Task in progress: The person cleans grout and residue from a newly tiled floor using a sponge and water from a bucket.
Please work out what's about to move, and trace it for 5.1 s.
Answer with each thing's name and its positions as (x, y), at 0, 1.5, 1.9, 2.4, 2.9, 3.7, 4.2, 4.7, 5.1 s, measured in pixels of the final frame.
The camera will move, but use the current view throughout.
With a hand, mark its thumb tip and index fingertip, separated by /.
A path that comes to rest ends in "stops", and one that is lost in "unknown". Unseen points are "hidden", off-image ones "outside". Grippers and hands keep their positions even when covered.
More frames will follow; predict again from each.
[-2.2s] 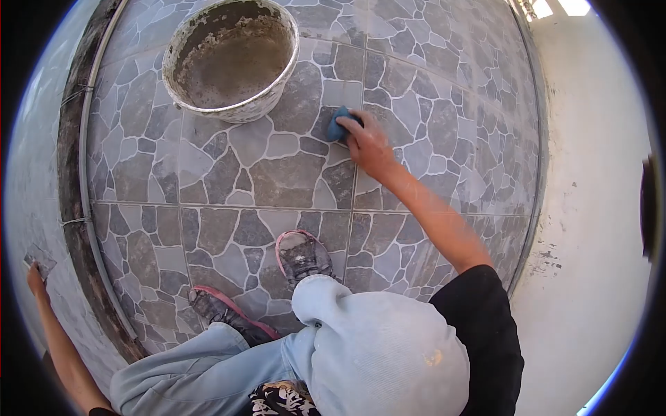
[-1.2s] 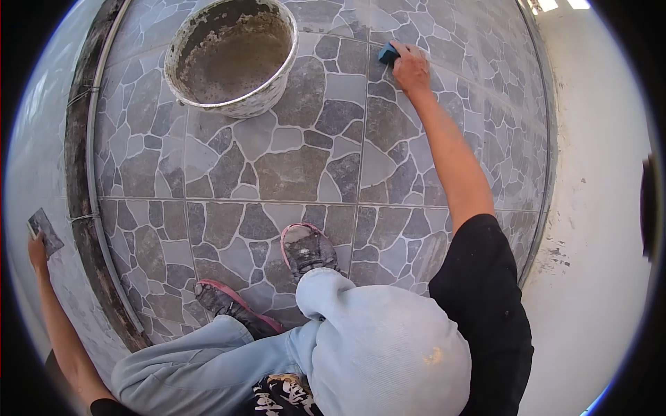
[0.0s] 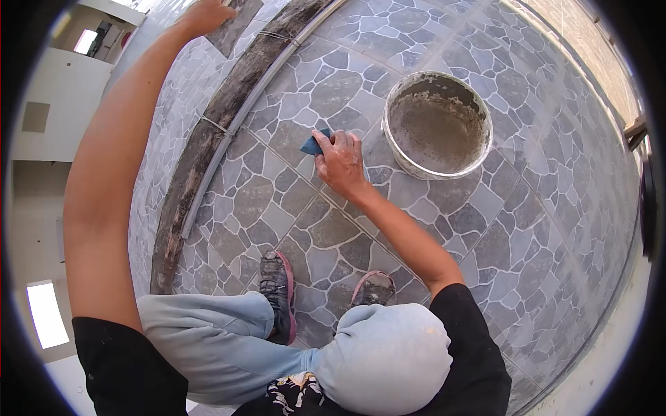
blue sponge: (315, 142) (408, 66) (390, 94) (365, 124) (390, 98) hidden hidden (325, 151) (396, 62)
flat metal trowel: (233, 23) hidden (366, 20) (345, 14) (345, 17) hidden hidden hidden (334, 13)
left hand: (232, 12)/(231, 4) (353, 11)/(360, 10) (353, 4)/(356, 11) (341, 5)/(341, 9) (333, 5)/(334, 10) unknown
right hand: (322, 156)/(319, 132) (402, 80)/(409, 64) (387, 102)/(393, 92) (368, 134)/(368, 118) (388, 107)/(392, 98) unknown

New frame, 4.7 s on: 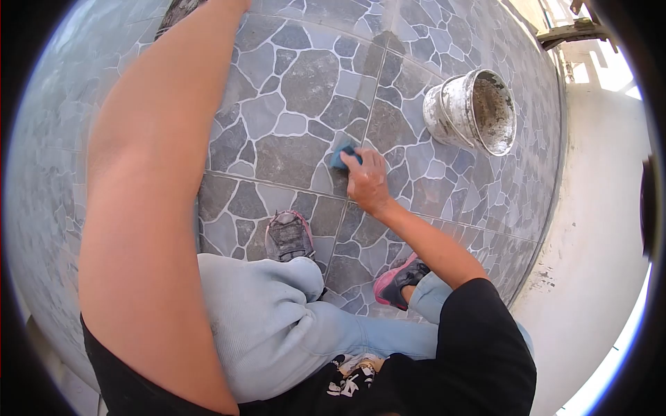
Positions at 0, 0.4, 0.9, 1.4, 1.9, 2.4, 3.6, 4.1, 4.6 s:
blue sponge: (343, 157) (378, 34) (371, 24) (355, 32) (390, 53) (355, 35) hidden hidden (340, 4)
right hand: (345, 190)/(333, 179) (374, 49)/(373, 40) (368, 40)/(364, 29) (356, 35)/(359, 32) (387, 55)/(385, 49) (361, 45)/(355, 35) unknown

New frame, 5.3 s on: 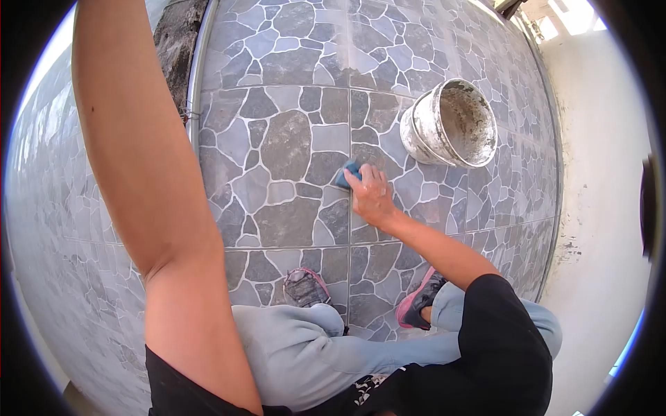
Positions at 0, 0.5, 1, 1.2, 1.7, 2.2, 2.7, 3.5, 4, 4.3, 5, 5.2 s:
blue sponge: (348, 175) (431, 184) (512, 196) (548, 130) (539, 142) (485, 123) (504, 168) (409, 186) (412, 113) (449, 109) (463, 112) (400, 94)
white cement-stained bucket: (451, 124) (451, 124) (451, 124) (451, 124) (451, 124) (451, 124) (451, 123) (377, 203) (409, 211) (417, 201) (433, 191) (433, 191)
flat metal trowel: hidden hidden hidden (389, 15) (418, 128) (443, 193) (432, 169) (367, 294) (385, 285) (381, 266) (370, 270) (404, 268)

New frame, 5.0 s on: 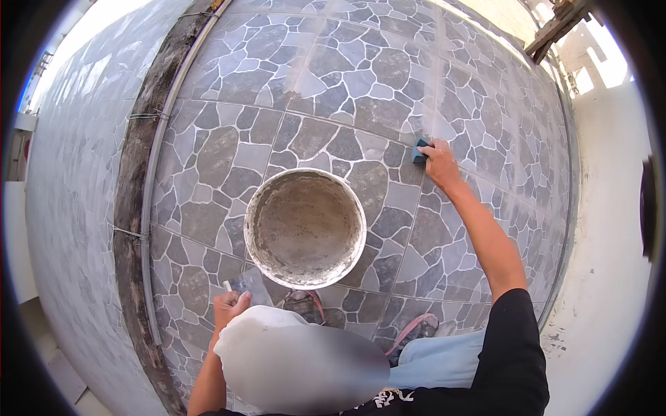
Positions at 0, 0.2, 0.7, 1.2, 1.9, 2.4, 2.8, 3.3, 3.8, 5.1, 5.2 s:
blue sponge: (420, 152) (333, 121) (447, 159) (355, 127) (320, 135) (372, 136) (354, 139) (386, 219) (417, 198) (564, 347) (566, 343)
white cement-stained bucket: (305, 228) (305, 228) (305, 228) (305, 228) (305, 228) (305, 228) (305, 228) (305, 228) (305, 228) (377, 204) (403, 205)
flat metal trowel: (250, 288) (286, 302) (310, 310) (309, 307) (309, 310) (309, 312) (308, 309) (297, 303) (255, 277) (318, 252) (343, 252)
left hand: (247, 297)/(243, 312) (285, 309)/(272, 315) (296, 308)/(300, 304) (298, 306)/(302, 300) (297, 305)/(300, 301) (296, 304)/(300, 301) (295, 304)/(298, 302) (284, 307)/(289, 304) (241, 245)/(252, 258) (327, 214)/(316, 215) (358, 214)/(344, 216)
right hand: (427, 155)/(417, 149) (341, 124)/(331, 121) (455, 168)/(449, 158) (364, 137)/(358, 123) (333, 141)/(320, 133) (383, 138)/(372, 132) (362, 146)/(355, 140) (393, 229)/(385, 221) (420, 207)/(415, 197) (564, 359)/(568, 345) (565, 356)/(570, 341)

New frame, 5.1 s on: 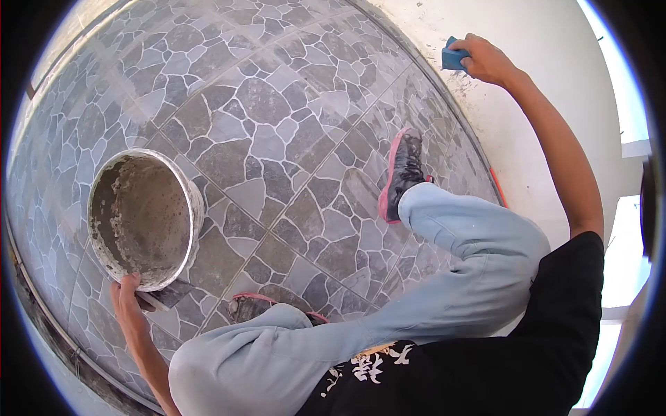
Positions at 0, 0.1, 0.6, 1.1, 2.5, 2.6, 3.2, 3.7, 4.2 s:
blue sponge: (454, 55) (449, 50) (340, 83) (251, 17) (330, 95) (279, 60) (234, 62) (173, 114) (269, 43)
white cement-stained bucket: (145, 219) (155, 193) (234, 107) (265, 93) stops
flat metal trowel: (166, 294) (171, 273) (242, 174) (286, 149) outside outside (257, 413) (330, 410) (429, 410)
left hand: (129, 274)/(137, 279) (133, 248)/(142, 256) (213, 140)/(213, 162) (253, 128)/(262, 146) outside outside outside (328, 410)/(317, 410) outside
right hand: (470, 61)/(455, 49) (466, 58)/(450, 45) (355, 80)/(345, 79) (256, 17)/(251, 15) (339, 90)/(335, 94) (288, 57)/(279, 59) (242, 55)/(234, 60) (176, 105)/(170, 114) (276, 35)/(269, 40)

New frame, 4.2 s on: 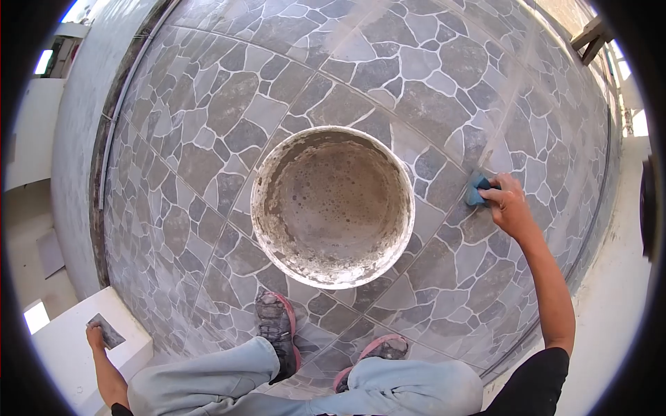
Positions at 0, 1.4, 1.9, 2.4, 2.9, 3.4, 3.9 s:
blue sponge: (478, 190) (334, 196) (237, 226) (237, 204) (237, 214) (485, 181) (309, 57)
white cement-stained bucket: (332, 207) (334, 204) (265, 228) stops
flat metal trowel: (105, 332) (255, 247) (206, 257) (177, 276) (181, 270) (144, 289) (147, 290)
left hand: (98, 327)/(100, 321) (270, 221)/(249, 212) (216, 233)/(199, 222) (170, 262)/(168, 253) (174, 258)/(173, 240) (136, 284)/(134, 273) (137, 285)/(135, 273)
right hand: (493, 197)/(482, 188) (321, 197)/(316, 183) (251, 253)/(237, 231) (242, 223)/(241, 197) (255, 237)/(248, 214) (487, 195)/(500, 161) (317, 63)/(308, 52)

